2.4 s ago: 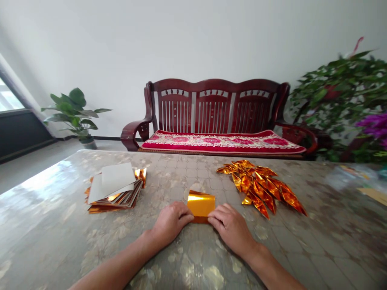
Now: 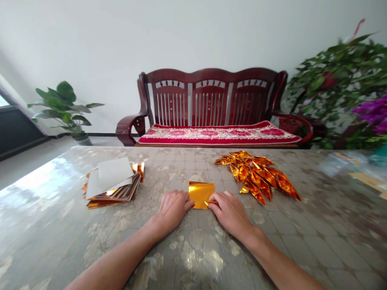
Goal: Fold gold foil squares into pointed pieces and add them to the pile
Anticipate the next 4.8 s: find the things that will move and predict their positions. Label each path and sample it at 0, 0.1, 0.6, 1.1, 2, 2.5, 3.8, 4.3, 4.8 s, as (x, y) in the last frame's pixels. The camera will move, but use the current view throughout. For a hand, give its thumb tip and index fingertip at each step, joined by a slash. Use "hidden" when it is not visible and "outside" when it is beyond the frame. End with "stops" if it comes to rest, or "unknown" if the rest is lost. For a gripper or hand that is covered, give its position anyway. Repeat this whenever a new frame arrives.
left hand: (192, 200)/(187, 206) (192, 200)/(187, 206) (193, 201)/(188, 206) (194, 203)/(186, 206) (200, 207)/(202, 208) (199, 216)/(205, 210) (192, 214)/(195, 215) stops
right hand: (211, 203)/(211, 205) (210, 203)/(211, 205) (211, 203)/(211, 203) (210, 204)/(210, 203) (209, 204)/(209, 207) (209, 204)/(210, 203) (225, 203)/(222, 184) (221, 198)/(219, 197) (232, 210)/(223, 201)

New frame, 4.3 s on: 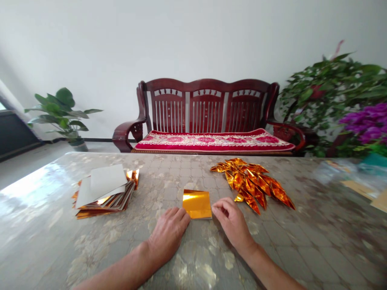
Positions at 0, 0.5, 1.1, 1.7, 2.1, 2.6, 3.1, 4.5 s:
gold foil square with white back: (197, 205) (197, 205) (195, 203) (195, 204) (195, 205) (196, 205) (191, 212) (200, 230)
left hand: (186, 223)/(188, 225) (187, 223)/(188, 226) (190, 225)/(193, 223) (191, 221)/(188, 226) (192, 218)/(192, 219) (188, 222)/(189, 223) (199, 232)/(192, 240) (195, 229)/(197, 234)
right hand: (215, 207)/(213, 206) (226, 220)/(217, 210) (206, 220)/(199, 218) (210, 218)/(206, 222) (211, 218)/(206, 221) (208, 216)/(205, 217) (209, 216)/(201, 213) (210, 220)/(207, 216)

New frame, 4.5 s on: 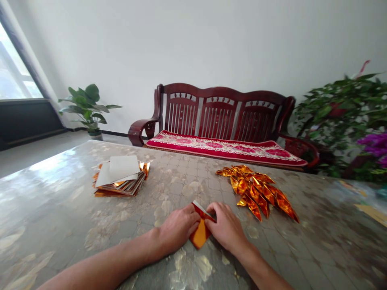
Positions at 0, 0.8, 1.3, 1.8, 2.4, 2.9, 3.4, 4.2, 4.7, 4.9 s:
gold foil square with white back: (201, 225) (201, 205) (202, 210) stops
left hand: (196, 222)/(198, 227) (194, 212)/(200, 206) (195, 218)/(190, 223) (194, 214)/(192, 218) (195, 212)/(188, 218) (193, 214)/(188, 218) (192, 215)/(190, 213) (196, 233)/(202, 228) (188, 233)/(197, 223) (184, 233)/(193, 223)
right hand: (211, 218)/(209, 213) (212, 211)/(209, 214) (208, 221)/(207, 225) (210, 216)/(210, 220) (210, 215)/(210, 219) (210, 215)/(210, 218) (212, 215)/(211, 214) (214, 215)/(213, 217) (211, 214)/(210, 204) (215, 214)/(212, 205)

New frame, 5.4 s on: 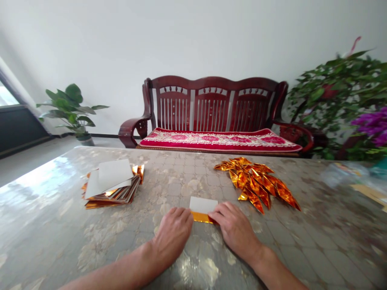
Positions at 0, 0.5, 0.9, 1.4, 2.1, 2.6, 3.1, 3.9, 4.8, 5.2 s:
gold foil square with white back: (203, 210) (203, 214) (198, 220) (193, 218) (196, 212) (196, 211) (196, 221) (200, 215) (200, 210) (200, 209)
left hand: (189, 222)/(191, 223) (195, 219)/(194, 222) (189, 210)/(190, 212) (190, 207)/(196, 208) (186, 219)/(191, 218) (185, 218)/(191, 219) (187, 218)/(193, 215) (199, 231)/(200, 219) (193, 218)/(191, 223) (192, 213)/(189, 221)
right hand: (215, 217)/(209, 218) (211, 223)/(210, 230) (204, 233)/(198, 233) (196, 244)/(189, 231) (200, 232)/(190, 227) (200, 232)/(189, 227) (210, 217)/(197, 209) (210, 216)/(205, 212) (207, 222)/(207, 211) (211, 207)/(212, 213)

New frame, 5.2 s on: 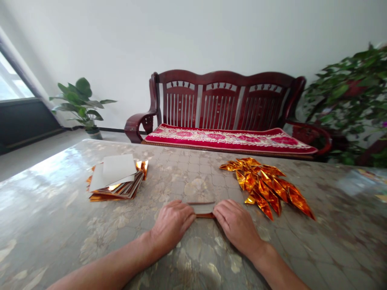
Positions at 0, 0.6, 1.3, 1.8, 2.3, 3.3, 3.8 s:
left hand: (195, 214)/(191, 222) (191, 210)/(190, 214) (190, 209)/(189, 211) (189, 208)/(186, 210) (189, 207)/(187, 209) (189, 207)/(191, 200) (201, 223)/(206, 220)

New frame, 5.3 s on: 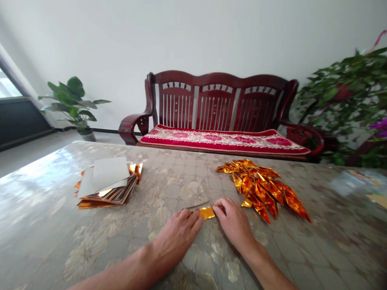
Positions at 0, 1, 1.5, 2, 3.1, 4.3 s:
right hand: (216, 206)/(216, 211) (214, 212)/(213, 211) (214, 214)/(213, 219) (216, 211)/(216, 217) (208, 221)/(198, 217) (213, 218)/(205, 212)

